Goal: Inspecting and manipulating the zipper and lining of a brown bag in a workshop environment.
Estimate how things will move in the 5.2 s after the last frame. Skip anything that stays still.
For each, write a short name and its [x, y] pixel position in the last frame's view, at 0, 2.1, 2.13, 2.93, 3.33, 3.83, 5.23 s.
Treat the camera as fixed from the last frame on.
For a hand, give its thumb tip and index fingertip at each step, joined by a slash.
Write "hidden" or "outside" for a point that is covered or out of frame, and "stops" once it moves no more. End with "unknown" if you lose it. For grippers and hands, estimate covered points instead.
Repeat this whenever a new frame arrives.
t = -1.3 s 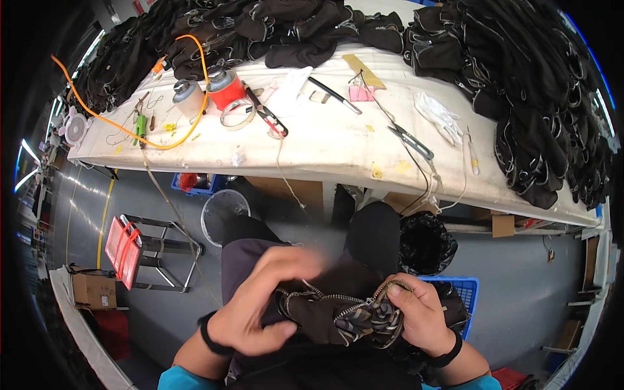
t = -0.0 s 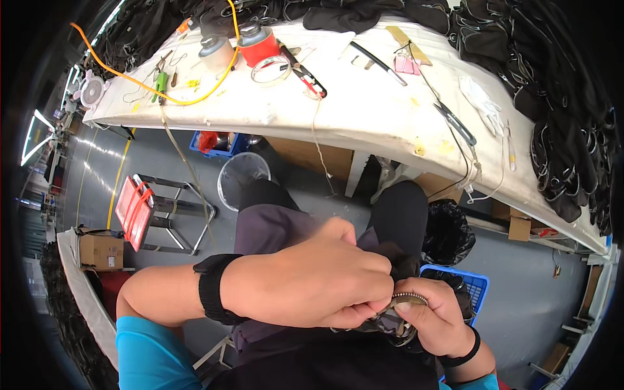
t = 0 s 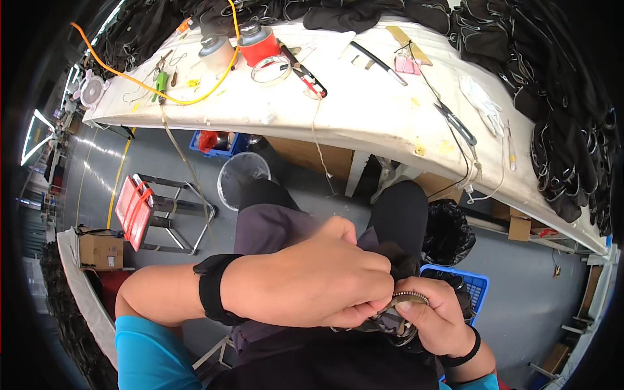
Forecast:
brown zippered bag with plaid lining: [388, 317] [414, 262] [419, 261] [423, 254] [375, 316] [371, 320] [366, 314]
left hand: [369, 307]/[366, 308] [260, 151]/[254, 148] [267, 170]/[263, 169] [336, 239]/[352, 231] [351, 285]/[371, 286] [358, 296]/[367, 278] [299, 214]/[298, 219]
right hand: [395, 303]/[390, 306] [485, 244]/[470, 244] [491, 243]/[477, 239] [484, 263]/[476, 251] [391, 312]/[402, 281] [379, 322]/[373, 313] [391, 293]/[379, 290]

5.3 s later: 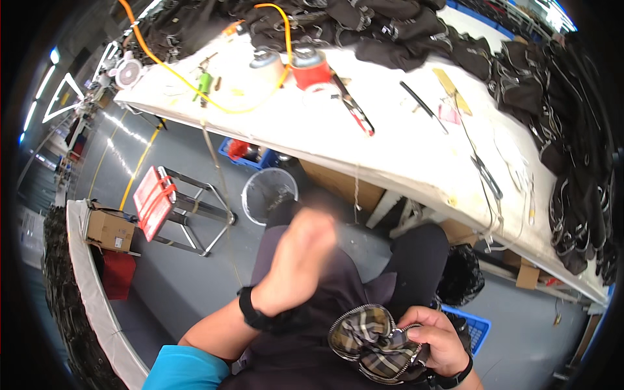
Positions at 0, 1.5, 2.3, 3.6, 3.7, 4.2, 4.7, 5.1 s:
brown zippered bag with plaid lining: [380, 346] [416, 343] [423, 300] [378, 381] [378, 380] [382, 365] [390, 361] [389, 362]
left hand: [328, 234]/[327, 239] [375, 330]/[404, 301] [444, 320]/[456, 317] outside outside outside outside outside
right hand: [408, 331]/[397, 327] [452, 371]/[452, 333] [354, 349]/[354, 347] [353, 350]/[355, 355] [352, 351]/[350, 356] [416, 364]/[414, 360] outside/[415, 387] outside

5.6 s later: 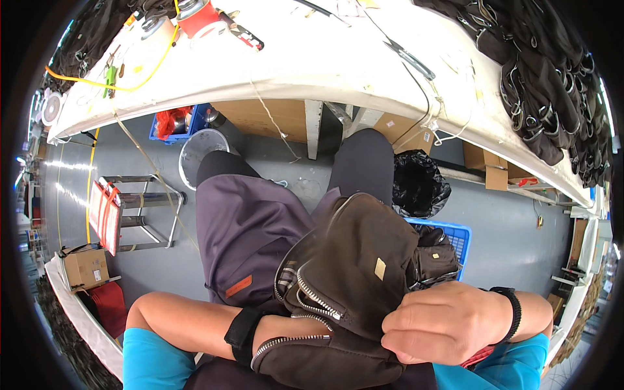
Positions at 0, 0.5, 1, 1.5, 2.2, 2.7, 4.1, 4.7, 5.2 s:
brown zippered bag with plaid lining: [346, 292] [346, 289] [346, 291] [345, 289] [350, 290] [345, 289] [326, 305] [346, 299] [344, 297]
left hand: [330, 370]/[357, 353] [337, 367]/[364, 348] [343, 370]/[369, 350] [332, 366]/[361, 347] [330, 369]/[359, 351] [324, 368]/[353, 351] [354, 360]/[378, 341] [331, 370]/[357, 355] [331, 368]/[356, 353]
right hand: [399, 343]/[392, 336] [407, 331]/[405, 325] [409, 341]/[398, 330] [397, 327]/[399, 322] [405, 337]/[395, 327] [398, 314]/[402, 310] [315, 289]/[310, 271] [413, 328]/[411, 313] [405, 312]/[414, 311]

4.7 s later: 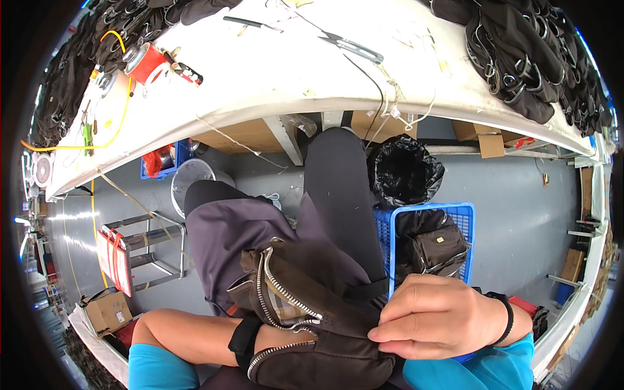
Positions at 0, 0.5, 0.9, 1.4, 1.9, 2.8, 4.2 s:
brown zippered bag with plaid lining: [320, 317] [319, 315] [321, 315] [320, 313] [318, 313] [319, 315] [306, 311]
left hand: [318, 384]/[347, 366] [318, 382]/[347, 364] [319, 381]/[349, 363] [317, 383]/[345, 366] [313, 384]/[341, 367] [311, 385]/[339, 369] [275, 385]/[305, 370]
right hand: [389, 344]/[381, 331] [380, 328]/[385, 328] [398, 308]/[393, 308] [391, 339]/[373, 323] [381, 330]/[369, 320] [381, 331]/[360, 323] [326, 340]/[327, 337]

